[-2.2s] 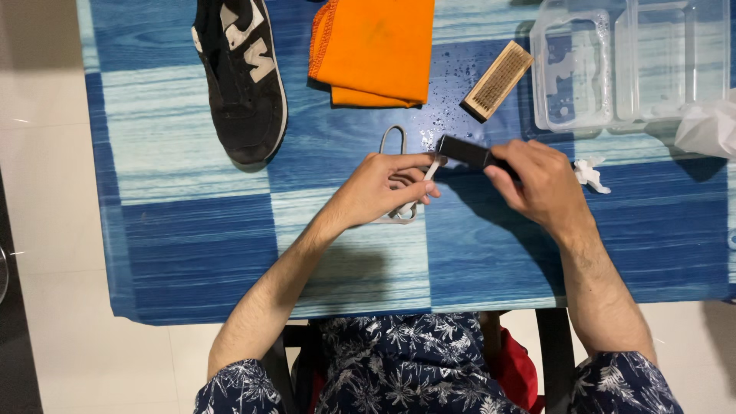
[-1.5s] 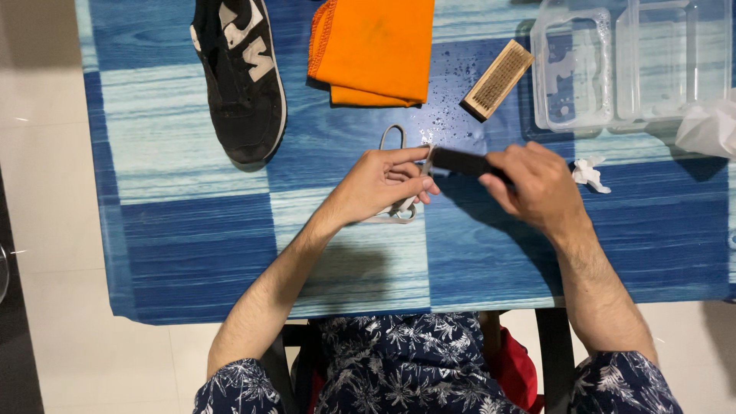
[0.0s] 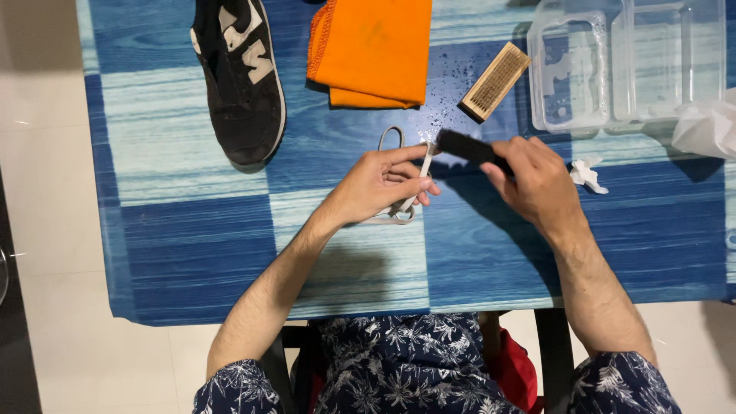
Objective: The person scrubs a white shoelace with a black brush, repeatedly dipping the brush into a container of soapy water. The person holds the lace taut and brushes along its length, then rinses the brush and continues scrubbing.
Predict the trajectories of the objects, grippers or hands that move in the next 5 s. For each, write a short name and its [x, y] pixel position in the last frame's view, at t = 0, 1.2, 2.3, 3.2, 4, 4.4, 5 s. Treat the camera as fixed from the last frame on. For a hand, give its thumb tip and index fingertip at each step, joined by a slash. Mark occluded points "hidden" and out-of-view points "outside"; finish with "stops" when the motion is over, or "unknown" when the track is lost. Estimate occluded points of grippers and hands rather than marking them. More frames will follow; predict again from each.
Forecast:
black brush: [478, 152] [488, 140] [472, 161] [477, 155] [489, 154] [475, 152] [480, 156]
white shoelace: [419, 184] [401, 185] [406, 194] [408, 193] [409, 202] [412, 201] [406, 201]
left hand: [428, 188]/[435, 148] [412, 156]/[421, 130] [420, 170]/[429, 141] [426, 176]/[434, 144] [439, 175]/[447, 144] [439, 173]/[449, 141] [432, 174]/[439, 141]
right hand: [483, 163]/[490, 146] [493, 151]/[499, 143] [481, 170]/[484, 158] [483, 168]/[490, 150] [501, 166]/[506, 152] [482, 162]/[487, 148] [488, 169]/[493, 151]

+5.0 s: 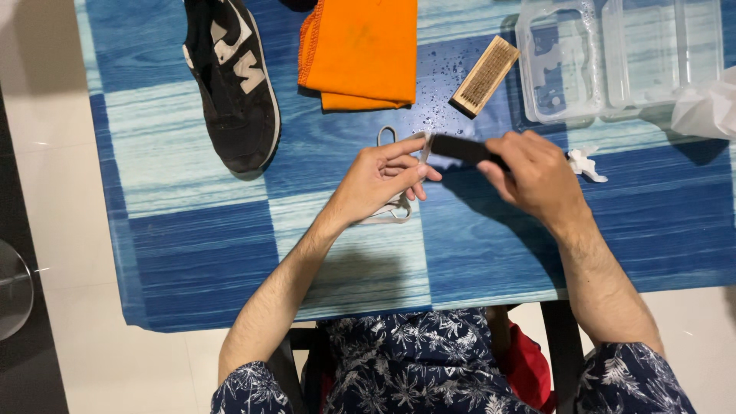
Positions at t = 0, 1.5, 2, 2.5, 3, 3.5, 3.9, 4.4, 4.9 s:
black brush: [473, 152] [474, 144] [468, 153] [477, 145] [469, 153] [473, 158] [473, 158] [489, 132] [484, 132]
left hand: [424, 172]/[430, 139] [425, 175]/[435, 139] [425, 176]/[435, 139] [427, 181]/[436, 142] [428, 183]/[438, 145] [425, 183]/[435, 144] [425, 184]/[436, 145] [418, 165]/[431, 149] [407, 159]/[415, 150]
right hand: [480, 164]/[486, 146] [481, 154]/[487, 138] [477, 162]/[480, 146] [485, 159]/[489, 138] [479, 161]/[483, 146] [478, 166]/[483, 151] [479, 166]/[485, 151] [495, 147]/[502, 133] [492, 145]/[499, 136]

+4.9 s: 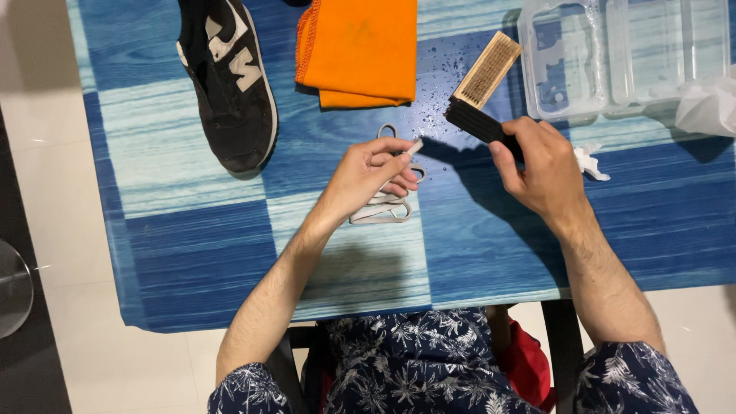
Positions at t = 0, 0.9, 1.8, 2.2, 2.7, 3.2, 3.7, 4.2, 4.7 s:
black brush: [485, 129] [460, 155] [463, 157] [464, 147] [516, 110] [597, 59] [614, 71] [603, 81] [628, 78]
white shoelace: [388, 193] [393, 193] [394, 195] [397, 193] [396, 193] [386, 188] [419, 190] [412, 198] [421, 189]
left hand: [407, 158]/[415, 148] [416, 162]/[425, 135] [417, 164]/[426, 136] [420, 165]/[428, 142] [423, 165]/[433, 148] [425, 138]/[431, 132] [481, 127]/[486, 121] [467, 137]/[475, 127] [481, 127]/[490, 119]
right hand: [493, 142]/[501, 133] [470, 166]/[477, 150] [475, 168]/[480, 150] [472, 159]/[480, 143] [530, 122]/[535, 111] [610, 65]/[614, 59] [623, 79]/[638, 60] [611, 92]/[619, 80] [638, 87]/[645, 79]

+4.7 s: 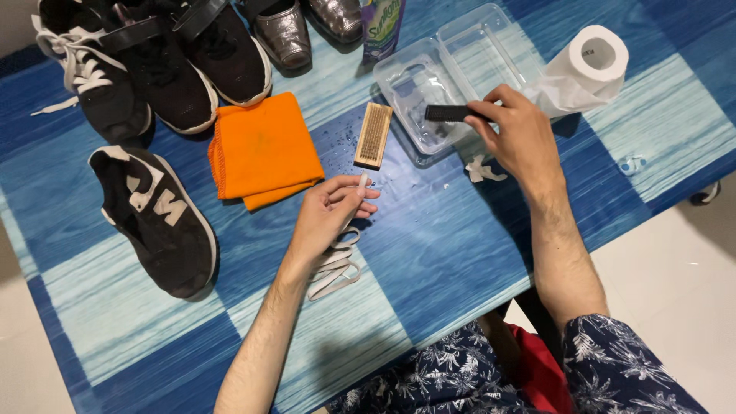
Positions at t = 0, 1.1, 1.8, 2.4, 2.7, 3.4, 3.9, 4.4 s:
left hand: [363, 190]/[370, 180] [365, 193]/[372, 182] [367, 194]/[374, 184] [366, 193]/[373, 182] [367, 195]/[373, 184] [367, 195]/[374, 183] [365, 201]/[370, 188] [358, 205]/[362, 188]

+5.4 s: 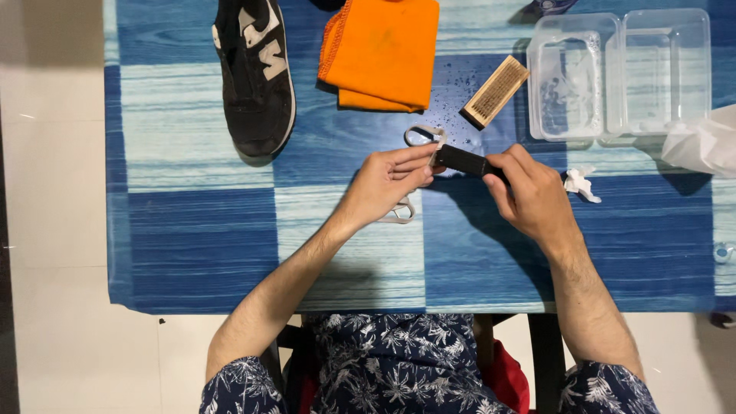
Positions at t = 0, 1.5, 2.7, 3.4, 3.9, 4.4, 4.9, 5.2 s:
white shoelace: [405, 202] [429, 172] [433, 171] [434, 170] [433, 172] [411, 208] [433, 170] [434, 171]
right hand: [485, 175]/[486, 161] [490, 169]/[496, 156] [494, 167]/[499, 154] [495, 171]/[501, 157] [487, 171]/[493, 158] [480, 183]/[482, 170] [489, 175]/[495, 160] [493, 173]/[500, 159]

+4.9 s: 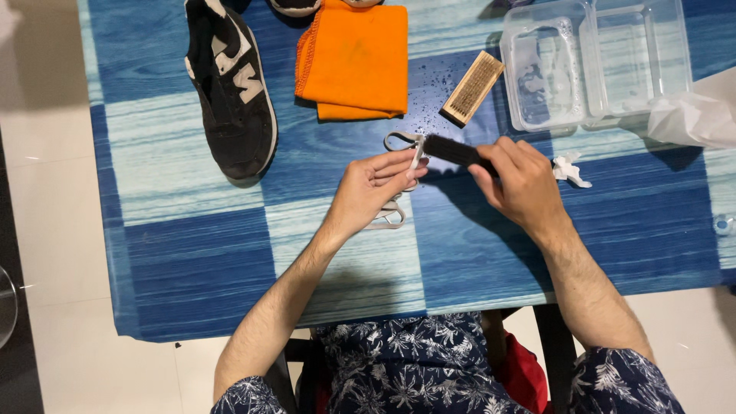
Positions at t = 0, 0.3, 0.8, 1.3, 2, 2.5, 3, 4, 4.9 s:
black brush: [462, 154] [466, 151] [456, 155] [457, 162] [463, 153] [479, 139] [465, 151] [471, 144] [449, 168]
white shoelace: [414, 166] [415, 166] [412, 167] [413, 167] [417, 168] [418, 168] [412, 169] [390, 194] [386, 201]
right hand: [470, 166]/[476, 152] [474, 165]/[480, 150] [464, 167]/[470, 153] [467, 171]/[471, 159] [471, 163]/[476, 149] [489, 153]/[493, 141] [473, 167]/[482, 150] [481, 157]/[484, 148] [460, 178]/[465, 166]

